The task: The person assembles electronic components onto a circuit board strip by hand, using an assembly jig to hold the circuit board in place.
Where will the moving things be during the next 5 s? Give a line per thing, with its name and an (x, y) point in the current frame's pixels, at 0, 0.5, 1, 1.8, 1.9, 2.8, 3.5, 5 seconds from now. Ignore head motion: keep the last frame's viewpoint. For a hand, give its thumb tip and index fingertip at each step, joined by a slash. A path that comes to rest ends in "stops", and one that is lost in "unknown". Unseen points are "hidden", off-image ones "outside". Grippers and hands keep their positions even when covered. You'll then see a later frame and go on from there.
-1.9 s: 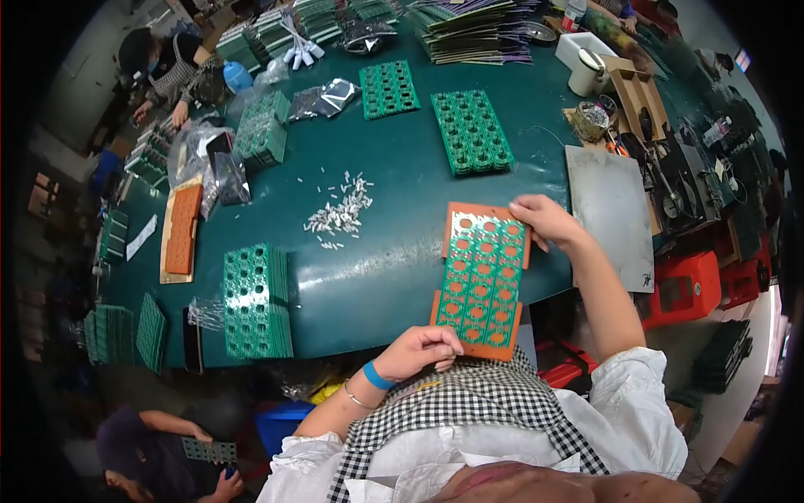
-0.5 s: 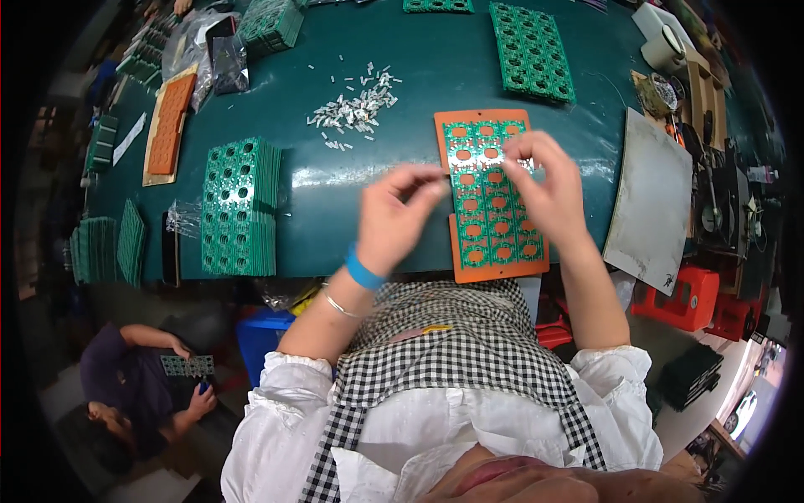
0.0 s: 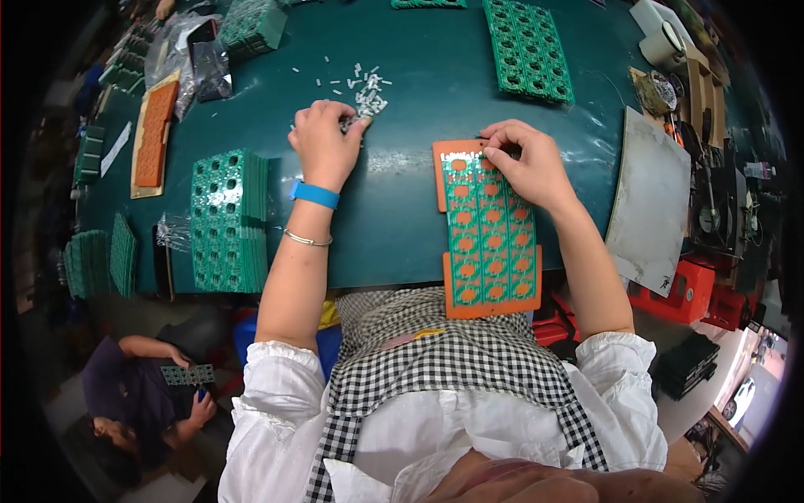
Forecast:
handful of small white components: (344, 122) (348, 127) (382, 159) (401, 192) (403, 195) (397, 211) (407, 217) (404, 228)
left hand: (367, 121)/(354, 114) (349, 123)/(353, 112) (382, 148)/(393, 153) (436, 195)/(438, 193) (437, 197)/(439, 195) (411, 183)/(425, 176) (426, 199)/(437, 203) (423, 204)/(441, 199)
right hand: (494, 149)/(498, 150) (478, 154)/(480, 152) (471, 153)/(474, 148) (473, 153)/(477, 149) (470, 158)/(474, 152) (480, 178)/(485, 175) (474, 178)/(478, 174) (475, 214)/(474, 204)

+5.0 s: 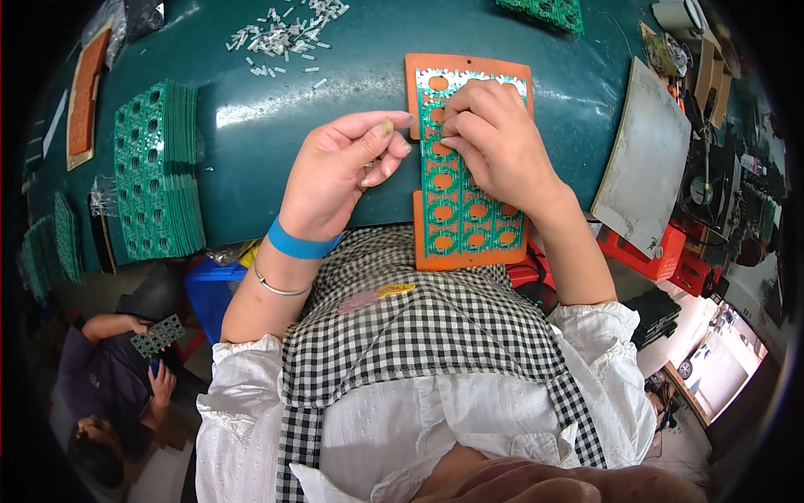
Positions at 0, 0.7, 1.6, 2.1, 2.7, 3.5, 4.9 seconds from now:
handful of small white components: (371, 163) (384, 169) (371, 166) (374, 172) (383, 178) (391, 179) (362, 176)
left hand: (389, 127)/(411, 121) (421, 158)/(431, 155) (383, 131)/(399, 136) (390, 140)/(403, 140) (416, 157)/(426, 154) (440, 170)/(442, 163) (376, 134)/(397, 131)
right hand: (453, 142)/(454, 130) (439, 152)/(446, 147) (455, 166)/(464, 160) (449, 168)/(454, 159) (444, 164)/(454, 158) (454, 165)/(462, 161) (455, 195)/(463, 187)

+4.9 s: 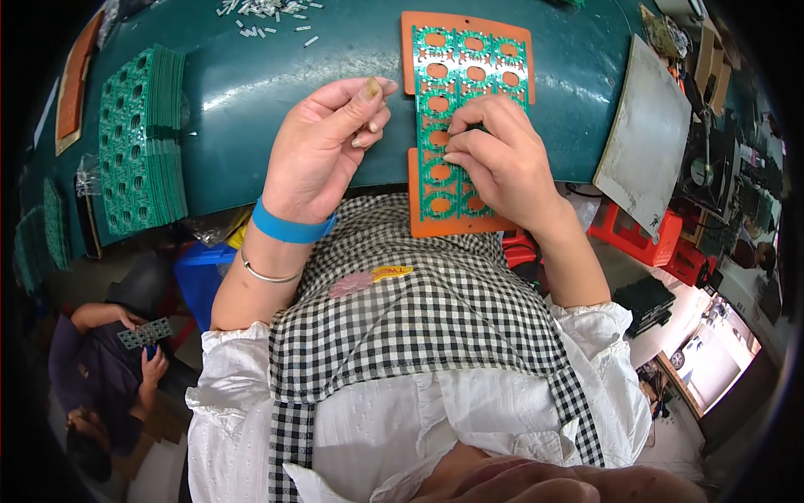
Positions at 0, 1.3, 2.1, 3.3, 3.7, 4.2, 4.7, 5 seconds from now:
handful of small white components: (354, 131) (337, 122) (344, 121) (359, 123) (351, 116) (356, 124) (380, 127) (324, 116)
left hand: (370, 86)/(392, 86) (351, 75)/(368, 54) (350, 78)/(375, 63) (375, 77)/(394, 58) (363, 70)/(375, 51) (368, 80)/(394, 71) (422, 105)/(423, 69) (363, 109)/(355, 109)
right hand: (453, 157)/(462, 147) (464, 189)/(471, 186) (457, 192)/(466, 189) (501, 33)/(508, 33) (497, 36)/(502, 34) (489, 27)/(501, 21) (446, 115)/(442, 99) (502, 68)/(508, 67)

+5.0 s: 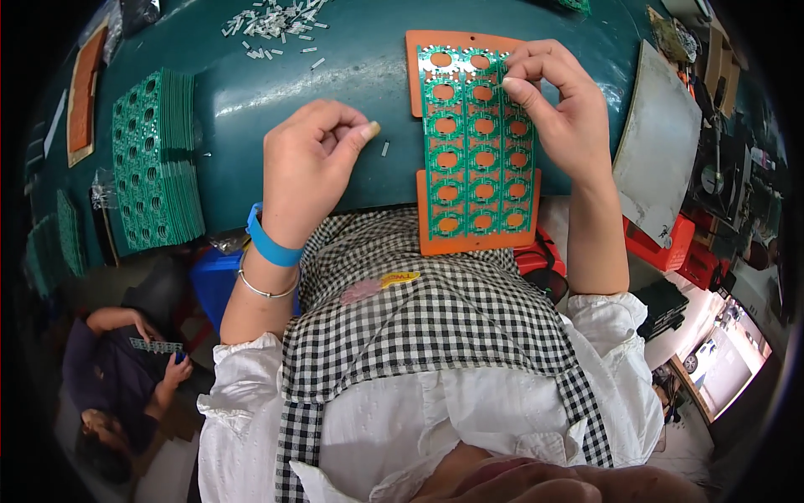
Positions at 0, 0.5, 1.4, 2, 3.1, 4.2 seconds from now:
handful of small white components: (334, 138) (348, 141) (364, 148) (372, 143) (356, 140) (395, 166)
left hand: (373, 130)/(364, 130) (388, 136)/(382, 135) (390, 124)/(408, 110) (420, 134)/(422, 106) (357, 89)/(385, 76) (435, 150)/(457, 147)
right hand: (508, 86)/(514, 85) (503, 101)/(511, 100) (494, 75)/(501, 73) (486, 81)/(490, 72) (501, 114)/(510, 108) (470, 152)/(472, 135)

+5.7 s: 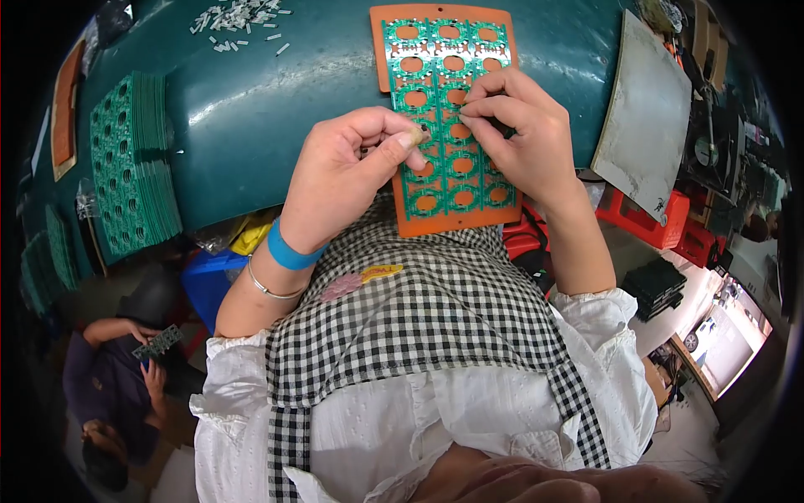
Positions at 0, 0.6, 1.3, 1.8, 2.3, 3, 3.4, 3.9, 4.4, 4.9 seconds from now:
handful of small white components: (366, 150) (362, 144) (328, 139) (342, 150) (377, 153) (363, 154) (335, 146) (333, 149) (346, 146) (358, 149)
left hand: (412, 136)/(425, 137) (381, 126)/(405, 103) (328, 85)/(357, 64) (372, 108)/(393, 94) (420, 136)/(432, 126) (413, 150)/(412, 142) (378, 119)/(379, 125) (374, 122)/(368, 126) (388, 121)/(394, 114) (405, 141)/(415, 122)
right hand: (475, 117)/(475, 110) (480, 150)/(489, 137) (476, 147)/(488, 142) (472, 162)/(481, 145) (447, 141)/(454, 126) (512, 148)/(511, 145) (483, 183)/(486, 180) stops

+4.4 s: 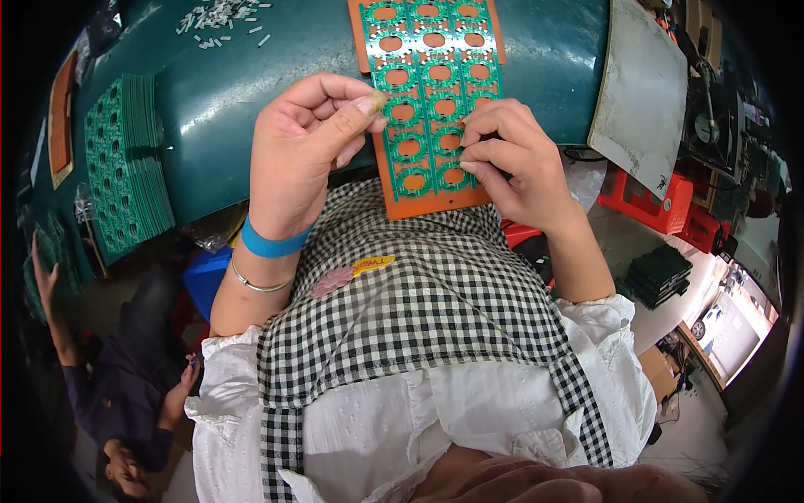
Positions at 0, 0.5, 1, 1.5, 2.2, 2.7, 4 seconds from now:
handful of small white components: (329, 127) (342, 129) (369, 144) (362, 125) (303, 105) (309, 116) hidden
left hand: (370, 99)/(377, 93) (389, 118)/(399, 100) (423, 142)/(420, 111) (414, 114)/(405, 84) (301, 56)/(326, 34) (324, 68)/(348, 43) (317, 68)/(335, 46)
right hand: (473, 163)/(480, 159) (470, 162)/(474, 162) (481, 135)/(478, 121) (456, 96)/(461, 88) (485, 6)/(489, 2) outside (494, 54)/(499, 51)

